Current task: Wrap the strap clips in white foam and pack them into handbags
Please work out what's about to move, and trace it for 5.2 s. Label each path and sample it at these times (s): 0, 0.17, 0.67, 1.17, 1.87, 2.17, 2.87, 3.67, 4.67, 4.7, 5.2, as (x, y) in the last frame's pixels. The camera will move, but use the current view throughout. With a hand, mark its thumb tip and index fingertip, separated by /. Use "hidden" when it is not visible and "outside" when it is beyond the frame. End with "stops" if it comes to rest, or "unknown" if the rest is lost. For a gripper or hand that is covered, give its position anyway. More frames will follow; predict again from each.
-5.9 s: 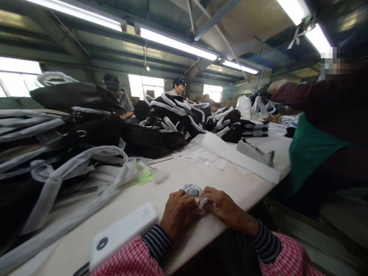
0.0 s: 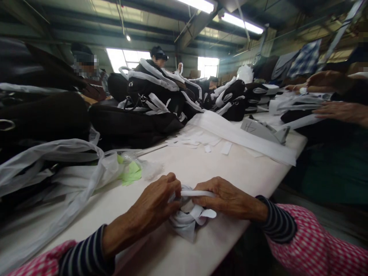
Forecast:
coiled white-wrapped strap with metal clips: (187, 217) (192, 221) (193, 223) (193, 220) (187, 209) (196, 221) (200, 210) (200, 210) (194, 209) (194, 209) (198, 209)
narrow white foam strip: (194, 193) (198, 193) (199, 195) (209, 192) (197, 177) (197, 180) (195, 177) (201, 177) (242, 234) (242, 234) (226, 231)
left hand: (180, 202)/(179, 200) (180, 204)/(181, 204) (184, 218)/(186, 222) (186, 215)/(180, 225) (182, 199)/(183, 199) (180, 203)/(183, 203) (190, 196)/(197, 195) (195, 200)/(202, 199) (181, 203)/(196, 199) (181, 204)/(196, 199) (187, 200)/(187, 198)
right hand: (195, 201)/(195, 208) (200, 203)/(194, 205) (201, 206)/(194, 205) (201, 201)/(207, 207) (197, 187)/(199, 188) (191, 201)/(195, 188) (197, 190)/(198, 185) (200, 191)/(197, 184) (201, 196)/(207, 204) (201, 196)/(207, 204) (206, 199)/(203, 197)

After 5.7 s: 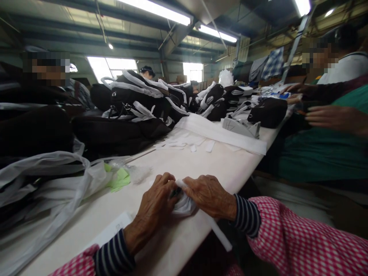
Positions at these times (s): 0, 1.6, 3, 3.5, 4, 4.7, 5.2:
narrow white foam strip: (212, 222) (218, 220) (211, 223) (223, 214) (214, 219) (212, 206) (205, 199)
left hand: (175, 194)/(178, 192) (173, 196)/(177, 204) (170, 197)/(172, 204) (170, 201)/(169, 204) (169, 199)/(165, 199) (168, 203)/(167, 199) (167, 202)/(174, 193)

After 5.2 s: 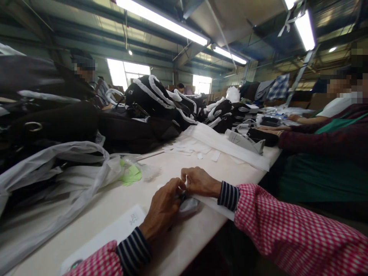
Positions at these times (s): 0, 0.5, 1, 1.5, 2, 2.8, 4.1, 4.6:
narrow white foam strip: (212, 203) (208, 203) (179, 200) (175, 205) (172, 209) (177, 206) (166, 202) (166, 202)
left hand: (178, 201)/(184, 193) (179, 197)/(187, 198) (184, 196)/(186, 198) (181, 195)/(184, 196) (181, 196)/(184, 198) (182, 212)/(182, 206) (182, 208)/(178, 208) (180, 210)/(178, 208)
right hand: (185, 191)/(182, 182) (198, 193)/(187, 194) (193, 194)/(195, 198) (187, 201)/(190, 202) (187, 199)/(187, 203) (191, 200)/(189, 208) (184, 202)/(180, 206) (185, 199)/(179, 203)

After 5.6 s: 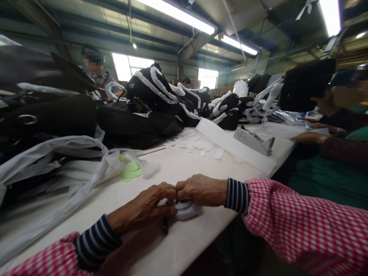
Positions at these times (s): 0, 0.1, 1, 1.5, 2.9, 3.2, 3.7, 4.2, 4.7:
narrow white foam strip: (164, 202) (163, 202) (168, 201) (178, 198) (175, 196) (177, 197) (177, 197) (174, 192) (183, 195)
left hand: (177, 209)/(173, 208) (177, 209)/(174, 209) (173, 204)/(180, 197) (169, 203)/(174, 210) (176, 191)/(181, 186) (175, 194)/(184, 195) (181, 197)/(179, 198) (179, 197)/(180, 196) (179, 196)/(186, 191)
right hand: (185, 201)/(182, 206) (185, 200)/(182, 204) (189, 214)/(188, 207) (186, 211)/(187, 207) stops

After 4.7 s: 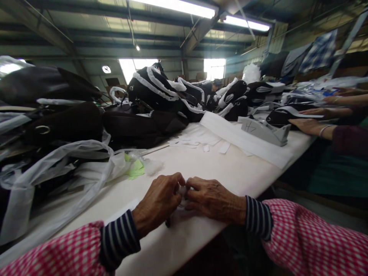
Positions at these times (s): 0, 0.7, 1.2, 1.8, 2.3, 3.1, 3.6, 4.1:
narrow white foam strip: (182, 192) (180, 193) (169, 179) (185, 186) (167, 180) (182, 183) (168, 179) (170, 181)
left hand: (177, 192)/(185, 188) (176, 196)/(179, 194) (180, 195)/(183, 201) (175, 202)/(184, 201) (180, 201)/(178, 213) (176, 200)/(181, 204) (179, 199)/(187, 205) (173, 216)/(189, 209)
right hand: (185, 207)/(188, 200) (186, 205)/(186, 203) (186, 206)/(183, 198) (186, 207)/(183, 196) (187, 206)/(187, 201) (188, 201)/(186, 203) (185, 202)/(188, 193) (183, 198)/(182, 192)

